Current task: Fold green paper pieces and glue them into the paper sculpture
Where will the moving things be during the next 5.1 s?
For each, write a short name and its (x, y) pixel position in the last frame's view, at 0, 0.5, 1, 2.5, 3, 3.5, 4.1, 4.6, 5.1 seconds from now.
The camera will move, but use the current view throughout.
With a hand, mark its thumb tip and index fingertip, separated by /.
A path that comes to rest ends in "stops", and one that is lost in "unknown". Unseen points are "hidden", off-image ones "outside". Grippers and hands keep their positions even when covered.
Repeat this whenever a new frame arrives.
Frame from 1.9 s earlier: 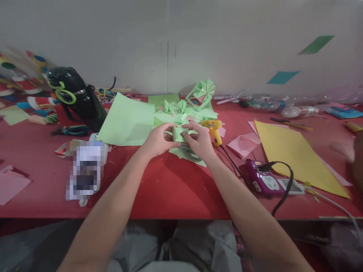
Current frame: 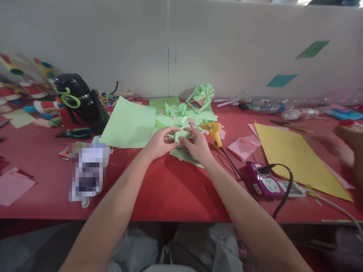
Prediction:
yellow hot glue gun: (214, 130) (214, 130) (213, 128) (194, 132) (194, 134) (207, 128) (215, 130) stops
stack of folded green paper: (180, 137) (177, 135) (175, 135) (174, 136) (172, 133) (170, 131) (171, 132) (168, 132) (164, 128)
left hand: (179, 144)/(181, 132) (177, 143)/(177, 130) (174, 141)/(173, 129) (174, 142)/(173, 129) (173, 140)/(170, 128) (170, 139)/(166, 127) (170, 139)/(166, 127) (168, 139)/(166, 127) (165, 136)/(161, 123)
right hand: (179, 137)/(182, 130) (195, 129)/(198, 119) (206, 135)/(213, 132) (188, 139)/(190, 141) (188, 141)/(190, 143) (199, 134)/(203, 136) (211, 119)/(209, 115) (181, 122)/(184, 119) (191, 128)/(185, 122)

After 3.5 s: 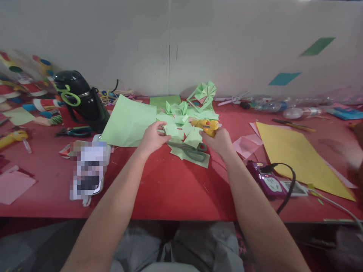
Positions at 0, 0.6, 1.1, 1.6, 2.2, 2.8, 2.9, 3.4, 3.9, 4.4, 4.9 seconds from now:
yellow hot glue gun: (208, 126) (216, 129) stops
stack of folded green paper: (171, 130) (171, 131) (169, 131) (165, 127) (167, 125) (174, 129) (175, 131) (177, 133) (176, 134) (176, 134) (179, 130)
folded green paper piece: hidden hidden (181, 121) (184, 126) (180, 139) (187, 128) (185, 128) (180, 133) (179, 134) (179, 134) (181, 130)
left hand: (171, 137)/(167, 125) (171, 138)/(167, 126) (169, 138)/(166, 126) (166, 134)/(161, 122) (167, 132)/(162, 121) (173, 137)/(169, 125) (176, 139)/(172, 127) (179, 143)/(177, 128) (180, 142)/(177, 127) (181, 144)/(178, 127) (176, 137)/(175, 121)
right hand: (200, 132)/(204, 134) (213, 118)/(210, 113) (182, 120)/(185, 118) (192, 126)/(186, 121) (185, 139)/(188, 134) (192, 131)/(192, 121) (192, 131)/(188, 124) (185, 137)/(174, 134) (182, 141)/(172, 136) (183, 142)/(170, 137) (184, 139)/(176, 138)

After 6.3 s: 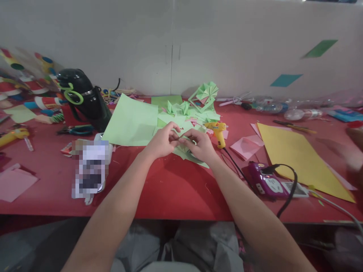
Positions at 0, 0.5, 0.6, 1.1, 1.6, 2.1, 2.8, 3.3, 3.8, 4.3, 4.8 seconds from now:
yellow hot glue gun: (218, 129) (218, 129) (218, 129) (218, 129) (218, 129) (218, 129) (218, 129) (216, 128) (204, 125) (196, 129) (196, 130)
stack of folded green paper: (181, 135) (187, 138) (189, 140) (189, 142) (189, 141) (188, 141) (180, 136) (177, 132) stops
left hand: (182, 142)/(179, 134) (188, 142)/(189, 129) (189, 147)/(191, 132) (191, 154)/(190, 136) (189, 153)/(190, 133) (189, 152)/(190, 134) (180, 145)/(180, 132) (177, 140)/(174, 128) (174, 139)/(172, 128) (177, 140)/(174, 127) (177, 140)/(174, 128)
right hand: (180, 139)/(182, 140) (185, 133)/(186, 134) (185, 134)/(186, 135) (185, 137)/(189, 134) (186, 136)/(188, 131) (184, 137)/(188, 131) (212, 125)/(223, 113) (209, 138)/(216, 138) (194, 135)/(195, 135) (187, 138)/(190, 139) (188, 138)/(193, 142)

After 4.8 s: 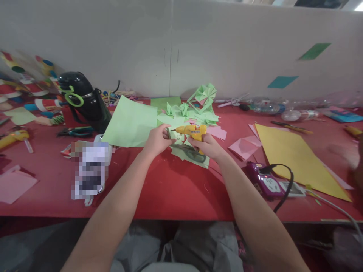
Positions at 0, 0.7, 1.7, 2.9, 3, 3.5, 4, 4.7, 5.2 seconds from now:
yellow hot glue gun: (195, 131) (194, 133) (214, 129) stops
stack of folded green paper: (174, 134) (172, 132) (174, 132) (177, 133) (176, 134) (176, 136) (175, 136) (178, 135) (185, 135)
folded green paper piece: (209, 117) (209, 117) (209, 117) (195, 110) (191, 120) (185, 134) (178, 136) (181, 135) hidden
left hand: (176, 141)/(173, 129) (174, 141)/(172, 130) (175, 141)/(172, 129) (176, 141)/(174, 128) (177, 141)/(175, 129) (180, 144)/(179, 132) (178, 143)/(179, 134) (181, 144)/(179, 130) (184, 143)/(183, 128)
right hand: (187, 139)/(192, 143) (187, 142)/(191, 145) (206, 133)/(211, 131) (194, 114)/(191, 115) (190, 120)/(187, 118) (182, 131)/(179, 127) (179, 136)/(172, 132) (179, 136)/(176, 128) (182, 139)/(188, 131)

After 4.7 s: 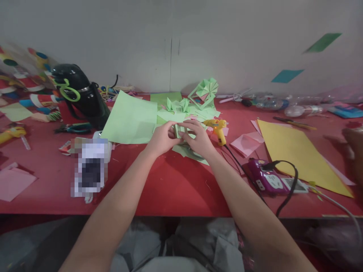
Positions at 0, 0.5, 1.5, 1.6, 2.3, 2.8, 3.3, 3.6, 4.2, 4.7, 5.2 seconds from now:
yellow hot glue gun: (218, 126) (218, 126) (218, 126) (218, 126) (218, 126) (218, 126) (218, 126) (219, 125) (206, 126) (202, 128) (202, 128)
stack of folded green paper: (179, 131) (187, 131) (185, 134) (185, 133) (188, 137) (185, 136) (179, 131) stops
left hand: (182, 140)/(180, 126) (185, 139)/(184, 124) (183, 137)/(183, 131) (184, 137)/(182, 135) (190, 145)/(190, 130) (187, 144)/(186, 129) (182, 139)/(178, 125) stops
right hand: (180, 133)/(177, 124) (183, 135)/(190, 127) (181, 132)/(183, 133) (181, 132)/(184, 133) (184, 131)/(184, 129) (182, 130)/(186, 126) (212, 129)/(225, 114) (210, 134)/(219, 133) (195, 135)/(197, 135) (193, 135)/(195, 136) (193, 136)/(191, 134)

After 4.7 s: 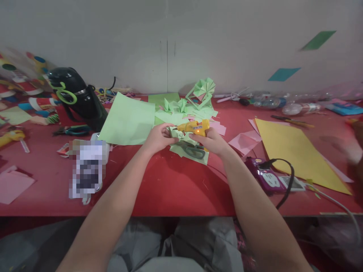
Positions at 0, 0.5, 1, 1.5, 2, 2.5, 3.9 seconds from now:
yellow hot glue gun: (196, 128) (196, 128) (196, 131) (218, 121) stops
folded green paper piece: (182, 105) (182, 105) (182, 105) (182, 105) (182, 105) (179, 107) (184, 129)
right hand: (189, 135)/(191, 136) (189, 136)/(188, 135) (189, 139)/(187, 136) (207, 127)/(214, 129) (205, 105)/(202, 101) (186, 103)/(187, 104) (180, 133)/(186, 126)

